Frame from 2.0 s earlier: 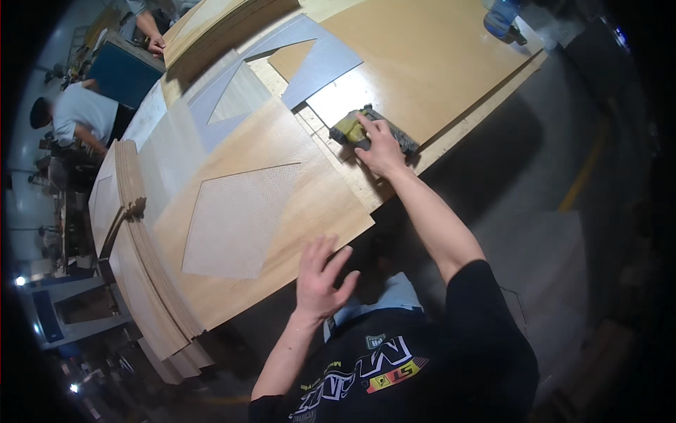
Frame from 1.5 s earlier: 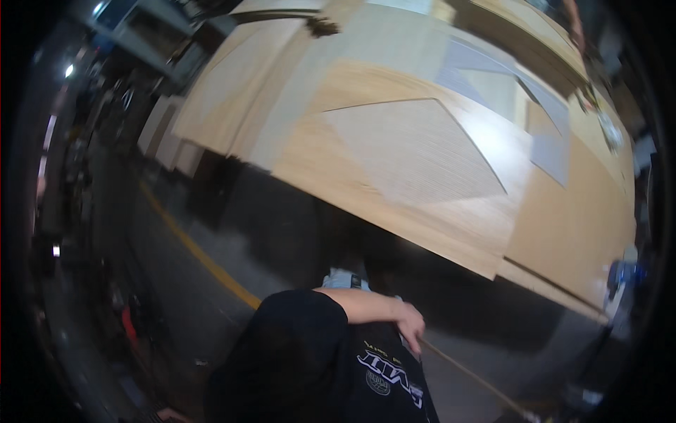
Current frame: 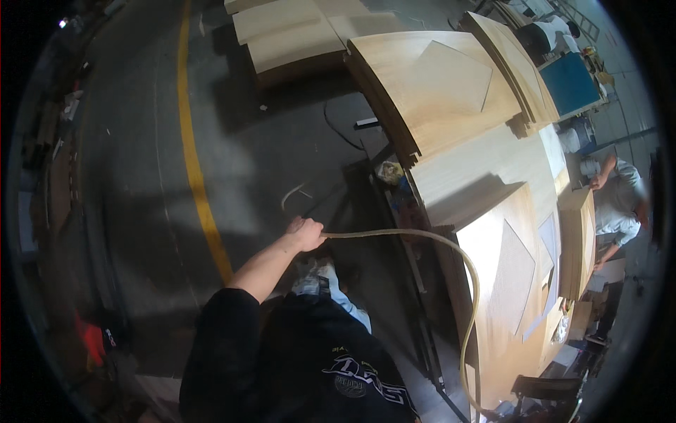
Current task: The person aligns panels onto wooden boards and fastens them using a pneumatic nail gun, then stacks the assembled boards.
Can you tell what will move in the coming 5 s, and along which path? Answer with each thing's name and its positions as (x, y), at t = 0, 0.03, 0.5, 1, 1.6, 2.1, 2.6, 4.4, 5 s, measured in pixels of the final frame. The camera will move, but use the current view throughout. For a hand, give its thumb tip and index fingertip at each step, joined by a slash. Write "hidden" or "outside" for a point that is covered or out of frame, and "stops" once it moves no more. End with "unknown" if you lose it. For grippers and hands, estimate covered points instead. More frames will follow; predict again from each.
yellow pneumatic nail gun: (544, 393) (542, 392) (516, 315) (399, 97) (293, 54) (271, 26) (244, 8) (132, 86) (123, 143)
yellowish air hose: (433, 236) (432, 237) (303, 232) (306, 242) (266, 144) (242, 56) (226, 24) (212, 45) (175, 115)
left hand: (321, 238)/(313, 234) (320, 238)/(313, 234) (233, 174)/(233, 176) (173, 250)/(168, 250) (195, 135)/(196, 128) (234, 41)/(231, 37) (214, 17)/(219, 16) (213, 33)/(221, 34) (193, 97)/(201, 103)
right hand: (536, 344)/(551, 327) (536, 341)/(550, 324) (496, 250)/(518, 237) (383, 86)/(431, 85) (279, 82)/(304, 52) (264, 44)/(286, 27) (233, 19)/(259, 13) (136, 84)/(138, 104) (125, 141)/(121, 178)

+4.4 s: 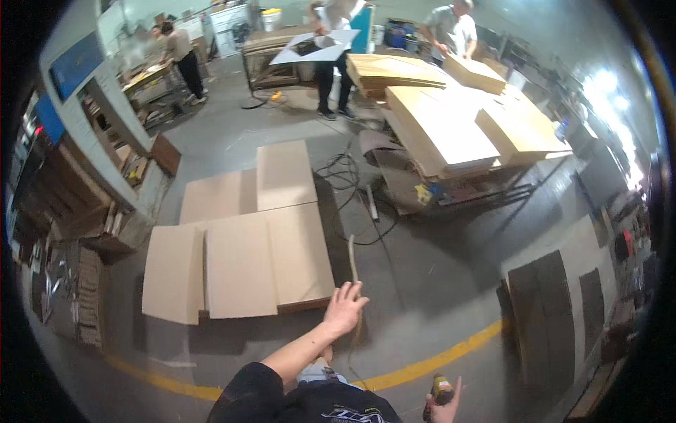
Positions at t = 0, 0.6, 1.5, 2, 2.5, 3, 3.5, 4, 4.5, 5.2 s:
yellow pneumatic nail gun: (440, 393) (524, 334) (600, 201) (563, 184) (565, 176) (561, 151) (559, 152) (560, 151) (565, 152) (567, 135)
yellowish air hose: (357, 323) (442, 347) (562, 203) (568, 197) (570, 177) (570, 160) (573, 166) (574, 167) (573, 168) (583, 144)
left hand: (360, 313)/(366, 302) (431, 329)/(428, 324) (541, 201)/(540, 199) (549, 154)/(549, 151) (547, 156)/(547, 154) (545, 158)/(543, 149) (547, 159)/(544, 150) (547, 160)/(544, 150) (540, 162)/(537, 151) (549, 149)/(545, 145)
right hand: (422, 401)/(455, 379) (521, 338)/(537, 331) (604, 199)/(607, 200) (560, 182)/(561, 181) (563, 174)/(561, 174) (562, 154)/(557, 148) (561, 154)/(555, 150) (561, 154)/(555, 149) (566, 154)/(560, 149) (571, 141)/(560, 132)

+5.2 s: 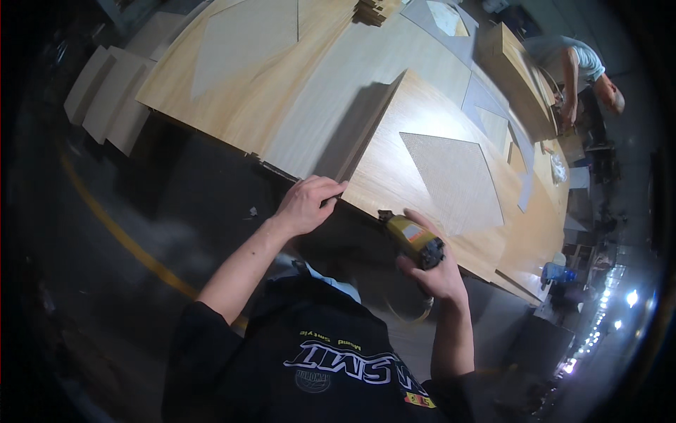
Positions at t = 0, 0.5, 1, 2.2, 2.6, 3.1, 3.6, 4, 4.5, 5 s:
yellow pneumatic nail gun: (413, 241) (433, 238) (429, 237) (482, 67) (478, 68) (556, 176) (564, 214) (564, 204) (558, 213) (534, 243)
yellowish air hose: (419, 316) (448, 363) (451, 360) (503, 220) (497, 222) (529, 293) (514, 307) (525, 293) (515, 295) (510, 296)
wood diamond-cutout panel with backing board: (452, 182) (452, 182) (452, 182) (452, 182) (452, 182) (452, 182) (452, 182) (452, 182) (452, 182) (485, 188)
left hand: (337, 201)/(341, 186) (383, 184)/(363, 183) (386, 190)/(371, 186) (364, 208)/(353, 210) (362, 206)/(352, 207) (350, 197)/(345, 197) (330, 170)/(322, 176) (321, 169)/(312, 175) (322, 169)/(311, 170) (349, 169)/(339, 168)
right hand: (399, 263)/(408, 213) (412, 273)/(410, 207) (414, 264)/(411, 201) (464, 47)/(460, 56) (458, 47)/(456, 56) (550, 177)/(547, 154) (565, 208)/(561, 198) (562, 196)/(556, 198) (553, 203)/(552, 197) (519, 247)/(521, 242)

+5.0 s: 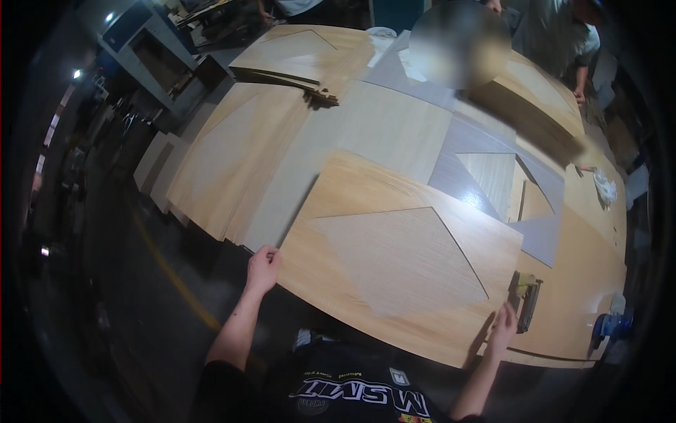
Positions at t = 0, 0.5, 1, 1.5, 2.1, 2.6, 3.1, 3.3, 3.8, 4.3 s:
wood diamond-cutout panel with backing board: (399, 259) (377, 288) (339, 286) (216, 184) (228, 148) (229, 140) stops
diamond-cutout panel with wood face and grey back: (505, 188) (505, 188) (505, 188) (505, 188) (505, 188) (505, 188) (505, 188) (505, 188) (510, 189) (586, 206)
left hand: (278, 253)/(276, 252) (262, 273)/(261, 269) (246, 260)/(255, 253) (165, 249)/(173, 252) (186, 211)/(195, 217) (269, 261)/(275, 242) (346, 282)/(357, 269) (468, 266)/(477, 250) (491, 241)/(512, 206) (568, 245)/(592, 196)
right hand: (499, 310)/(507, 303) (451, 368)/(465, 364) (417, 371)/(418, 351) (269, 181)/(272, 180) (253, 165)/(277, 148) (188, 247)/(199, 231) (414, 354)/(430, 352) (461, 336)/(471, 331) (450, 317)/(459, 308) (497, 308)/(512, 287)

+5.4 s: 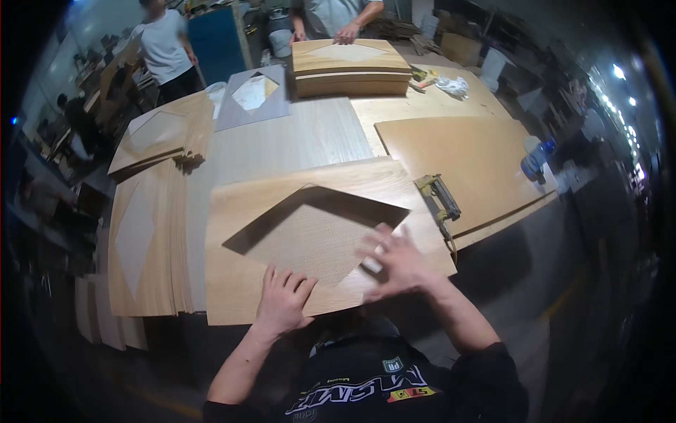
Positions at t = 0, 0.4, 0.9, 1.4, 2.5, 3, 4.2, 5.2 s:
yellow pneumatic nail gun: (437, 198) (437, 198) (437, 198) (437, 198) (437, 198) (437, 198) (469, 263) (455, 267)
yellowish air hose: (454, 252) (454, 252) (454, 252) (454, 252) (454, 252) hidden (483, 314) (483, 320)
left hand: (309, 317)/(313, 280) (309, 306)/(313, 274) (316, 308)/(312, 272) (326, 302)/(318, 264) (230, 313)/(227, 307) (319, 293)/(308, 269) (416, 273)/(422, 259) (410, 277)/(409, 257)
right hand: (372, 286)/(368, 246) (411, 243)/(419, 228) (409, 251)/(416, 232) (434, 268)/(432, 250) (426, 270)/(427, 264) (431, 250)/(429, 228) (468, 279)/(459, 251) (454, 283)/(445, 256)

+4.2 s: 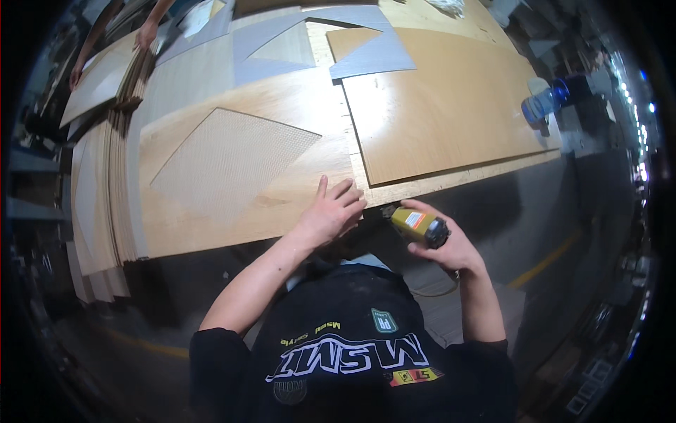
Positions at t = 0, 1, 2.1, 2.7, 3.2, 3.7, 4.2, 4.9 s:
yellow pneumatic nail gun: (418, 225) (398, 226) (395, 225) (391, 247) (238, 247) (150, 255) (151, 255) (278, 180)
yellowish air hose: (433, 294) (434, 300) (437, 300) (418, 318) (327, 315) (219, 293) (221, 302) (330, 315)
left hand: (351, 222)/(360, 205) (342, 226)/(341, 201) (344, 225)/(341, 199) (293, 236)/(283, 209) (173, 255)/(154, 236) (157, 230)/(159, 233) (159, 230)/(160, 233) (156, 224)/(151, 230)
right hand: (410, 250)/(405, 206) (391, 250)/(384, 209) (388, 250)/(381, 209) (377, 275)/(373, 227) (230, 280)/(227, 231) (146, 275)/(140, 245) (146, 277)/(143, 246) (250, 203)/(269, 155)

